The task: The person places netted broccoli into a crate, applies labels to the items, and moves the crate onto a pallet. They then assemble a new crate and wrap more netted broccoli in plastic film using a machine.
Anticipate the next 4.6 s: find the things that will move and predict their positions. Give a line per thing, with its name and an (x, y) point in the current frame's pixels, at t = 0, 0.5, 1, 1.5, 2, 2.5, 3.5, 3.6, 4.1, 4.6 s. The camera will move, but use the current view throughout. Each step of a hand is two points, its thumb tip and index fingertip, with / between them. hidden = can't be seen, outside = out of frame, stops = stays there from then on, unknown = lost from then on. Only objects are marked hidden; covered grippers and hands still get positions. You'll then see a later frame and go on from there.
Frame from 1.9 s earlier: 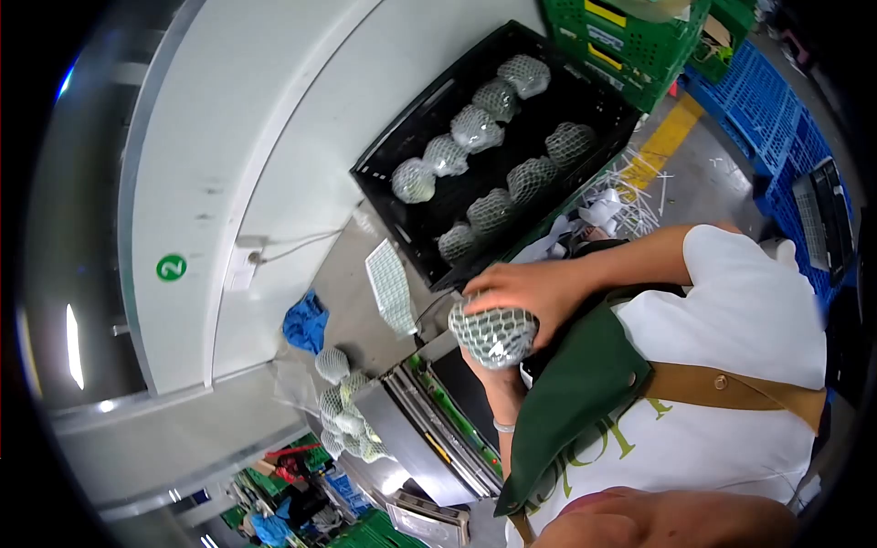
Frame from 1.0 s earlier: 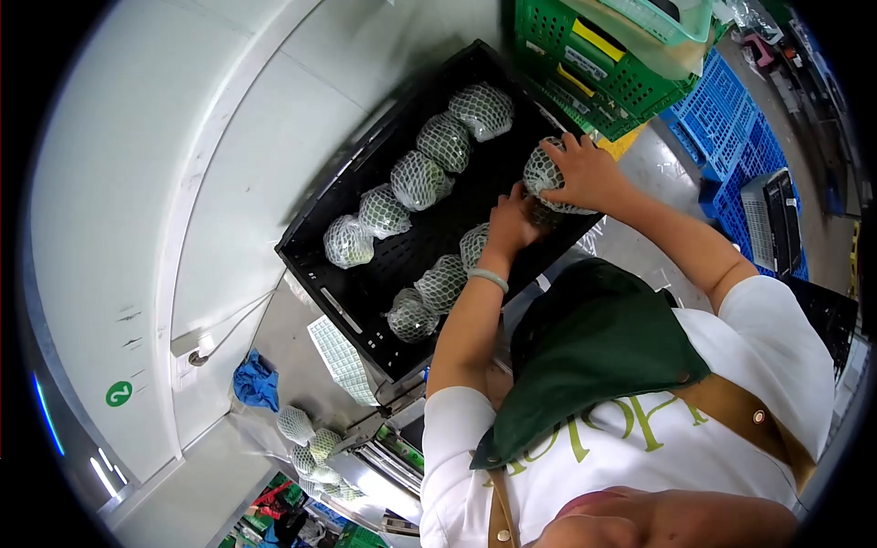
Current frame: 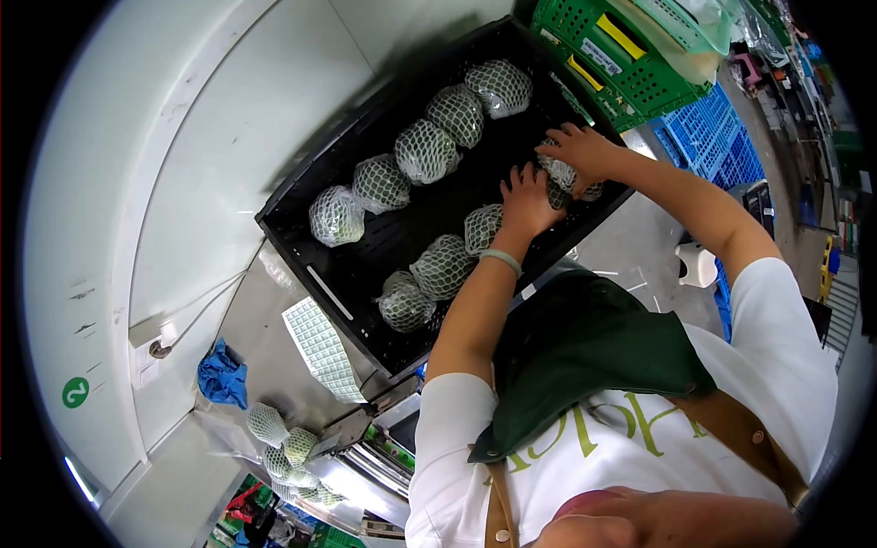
strip of blue and white labels: hidden hidden hidden (428, 364) (457, 389) (519, 386) (480, 378) (476, 387) (414, 413) (401, 381)
left hand: (560, 209)/(542, 167) (558, 211)/(533, 174) (535, 216)/(523, 192) (462, 372)/(460, 366) (448, 388)/(454, 379) (527, 381)/(503, 380) (462, 375)/(462, 379) (458, 378)/(467, 384) (433, 418)/(431, 410) (415, 384)/(417, 376)
right hand: (580, 194)/(543, 148) (574, 191)/(545, 153) (564, 189)/(541, 151) (507, 306)/(501, 294) (511, 296)/(493, 288) (521, 378)/(504, 372) (467, 376)/(462, 362) (468, 379)/(463, 365) (333, 223)/(329, 203) (319, 218)/(307, 213)

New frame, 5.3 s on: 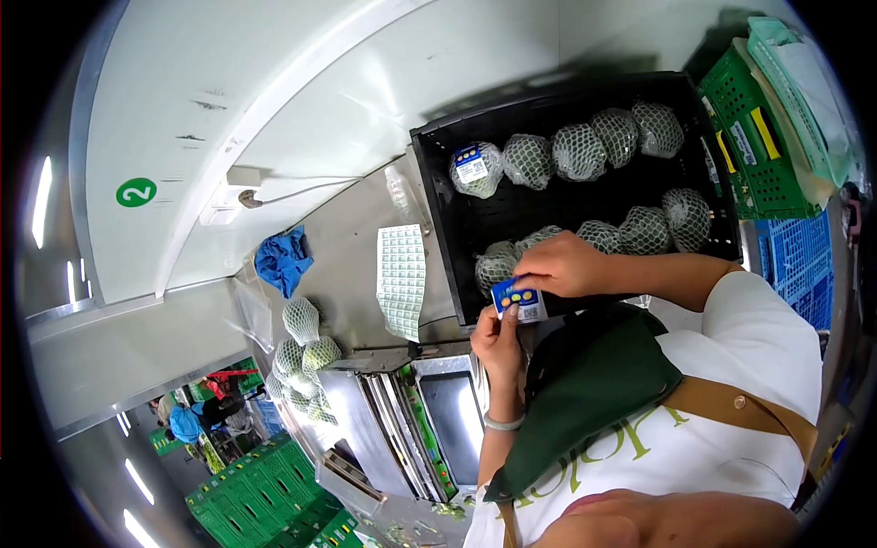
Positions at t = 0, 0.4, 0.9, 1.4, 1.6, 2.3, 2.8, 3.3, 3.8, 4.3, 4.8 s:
strip of blue and white labels: (519, 303) (530, 309) (529, 294) (565, 300) (574, 289) (578, 289) (615, 288) (596, 290) (633, 282) (635, 301) (593, 302)
blue and white label: (517, 297) (530, 141) (524, 154) stops
blue and white label: hidden hidden hidden (556, 294) (562, 227) (569, 147) stops
blue and white label: hidden hidden hidden hidden hidden hidden (609, 277) (619, 133) stops
blue and white label: hidden hidden hidden hidden hidden hidden hidden hidden (638, 280) (690, 129) (651, 130)
left hand: (512, 308)/(508, 301) (542, 322)/(543, 318) (547, 314)/(545, 312) (555, 299)/(556, 296) (586, 310)/(583, 304) (592, 311)/(589, 303) (614, 295)/(609, 291) (609, 307)/(606, 303) (631, 289)/(623, 269) (634, 307)/(631, 305) (598, 318)/(597, 313)
right hand: (520, 289)/(522, 278) (534, 136)/(538, 122) (524, 180)/(520, 158) (579, 279)/(580, 265) (577, 205)/(575, 205) (584, 241)/(567, 239) (621, 260)/(619, 252) (622, 131)/(618, 108) (645, 281)/(641, 269) (686, 126)/(687, 106) (656, 119)/(644, 106)

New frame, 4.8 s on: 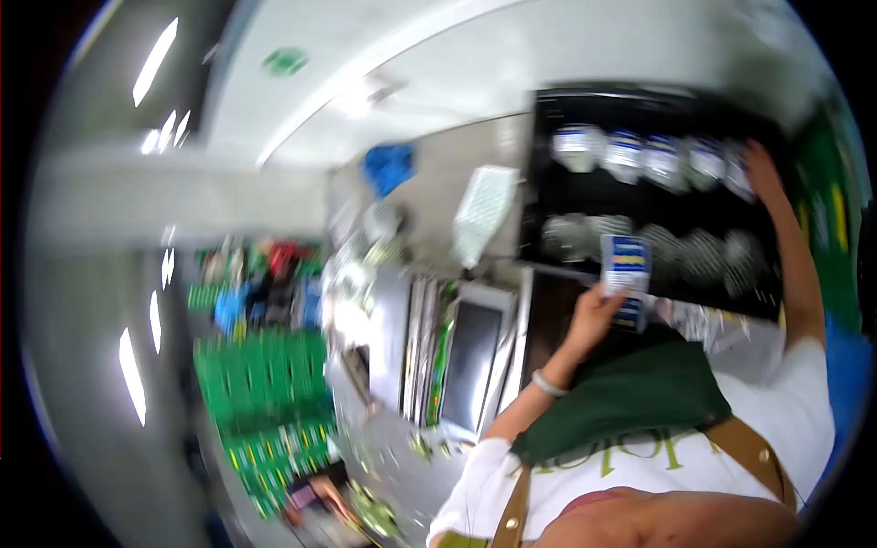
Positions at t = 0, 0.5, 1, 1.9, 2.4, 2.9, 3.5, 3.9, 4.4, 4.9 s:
strip of blue and white labels: (626, 278) (612, 289) (551, 331) (449, 347) (460, 320) (457, 331) (479, 304) (491, 298) (502, 303) (548, 304)
blue and white label: hidden (614, 280) (544, 321) (532, 285) (547, 310) (581, 169) (560, 240) (552, 241) (549, 233) (556, 239)
left hand: (624, 293)/(627, 291) (608, 307)/(608, 287) (559, 318)/(554, 313) (461, 358)/(472, 351) (468, 326)/(479, 320) (457, 331)/(465, 327) (480, 306)/(489, 303) (497, 300)/(503, 300) (508, 303)/(516, 301) (558, 314)/(562, 307)
right hand: (748, 163)/(741, 147) (615, 277)/(626, 267) (551, 315)/(560, 310) (566, 313)/(548, 281) (568, 318)/(561, 306) (586, 164)/(583, 158) (563, 239)/(564, 227) (561, 248)/(557, 238) (557, 232)/(560, 215) (540, 278)/(546, 271)

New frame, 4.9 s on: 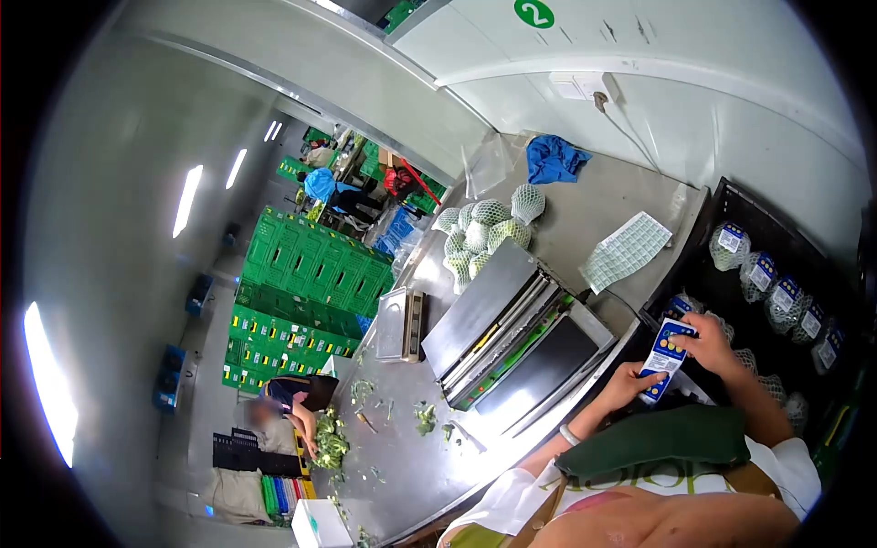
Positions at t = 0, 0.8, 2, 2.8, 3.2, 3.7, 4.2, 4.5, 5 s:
strip of blue and white labels: (662, 366) (606, 353) (692, 375) (671, 365) (694, 371) (727, 391) (730, 399) (731, 392) (752, 409)
blue and white label: (671, 345) (772, 294) (716, 341) stops
blue and white label: hidden hidden (701, 370) (747, 371) (735, 372) stops
blue and white label: hidden hidden hidden hidden hidden (722, 389) (813, 365) (771, 399) hidden
left hand: (662, 378)/(665, 375) (606, 363)/(607, 365) (689, 375)/(690, 365) (672, 369)/(672, 368) (696, 376)/(695, 377) (722, 401)/(733, 368) (726, 405)/(725, 404) (724, 398)/(724, 398) (739, 417)/(746, 407)
right hand: (673, 341)/(679, 338) (778, 293)/(784, 284) (706, 361)/(711, 356) (751, 372)/(761, 353) (748, 380)/(746, 363) (730, 393)/(736, 388) (822, 364)/(829, 359) (775, 408)/(792, 378) (761, 402)/(767, 402)

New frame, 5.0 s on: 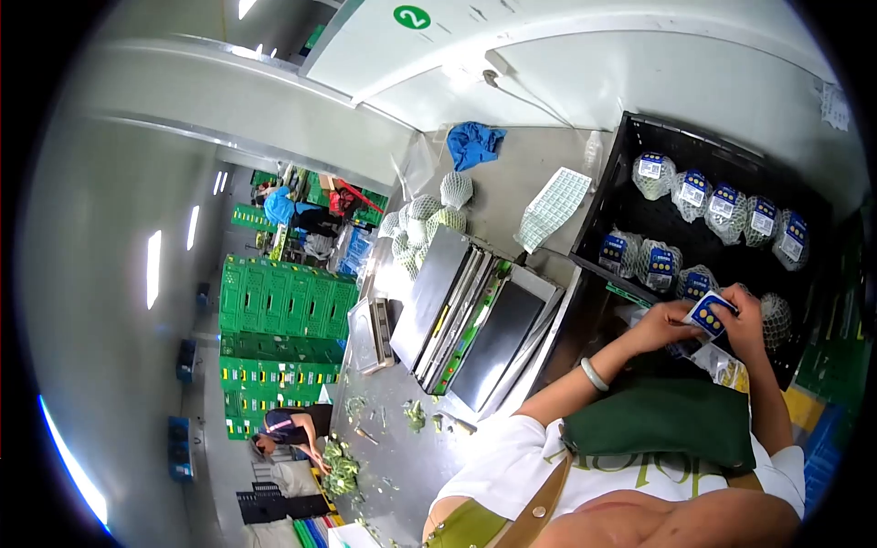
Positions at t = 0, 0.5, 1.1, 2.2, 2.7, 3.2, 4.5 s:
strip of blue and white labels: (708, 316) (705, 337) (681, 312) (580, 310) (577, 292) hidden hidden
blue and white label: (711, 314) (764, 274) (779, 323) stops
sheet of small green stickers: (554, 208) (554, 208) (554, 208) (554, 208) (554, 208) (476, 205) (676, 325)
left hand: (696, 328)/(702, 316) (699, 345)/(699, 345) (680, 322)/(681, 321) (539, 296)/(536, 289) (526, 225)/(518, 222) (460, 225)/(453, 202) (636, 254)/(638, 260)
right hand: (715, 306)/(723, 305) (781, 277)/(784, 268) (786, 323)/(792, 302) (571, 286)/(579, 285) (590, 301)/(599, 282) (530, 290)/(524, 275) (689, 287)/(706, 280)

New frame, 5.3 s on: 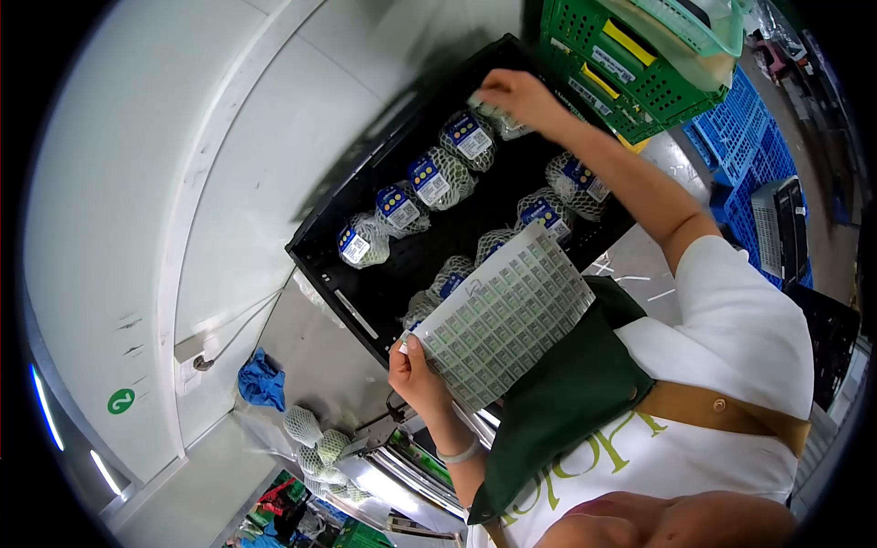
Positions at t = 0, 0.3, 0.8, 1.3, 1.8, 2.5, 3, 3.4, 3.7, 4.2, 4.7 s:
sheet of small green stickers: (502, 315) (495, 316) (491, 315) (482, 320) (485, 320) (484, 323) (482, 327) (473, 329) (460, 328) (438, 340) (413, 340)
short strip of small green stickers: (486, 108) (492, 89) (458, 121) (445, 114) (392, 168) (380, 170) hidden hidden hidden hidden hidden
small green sticker: hidden hidden hidden hidden hidden hidden hidden hidden hidden (371, 355) (328, 240)
left hand: (409, 339)/(420, 338) (408, 334)/(416, 334) (404, 328)/(413, 328) (399, 337)/(407, 334) (405, 339)/(412, 333) (405, 342)/(413, 337) (405, 350)/(412, 344) (396, 351)/(404, 345) (385, 354)/(391, 347) (375, 355)/(383, 347) (360, 371)/(369, 360)
right hand: (478, 96)/(482, 99) (487, 83)/(494, 85) (455, 115)/(457, 110) (444, 121)/(455, 112) (407, 170)/(396, 166) (397, 177)/(383, 175) (385, 195)/(367, 194) (382, 197)/(371, 192) (388, 208)/(379, 202) (372, 356)/(370, 347) (331, 239)/(332, 234)

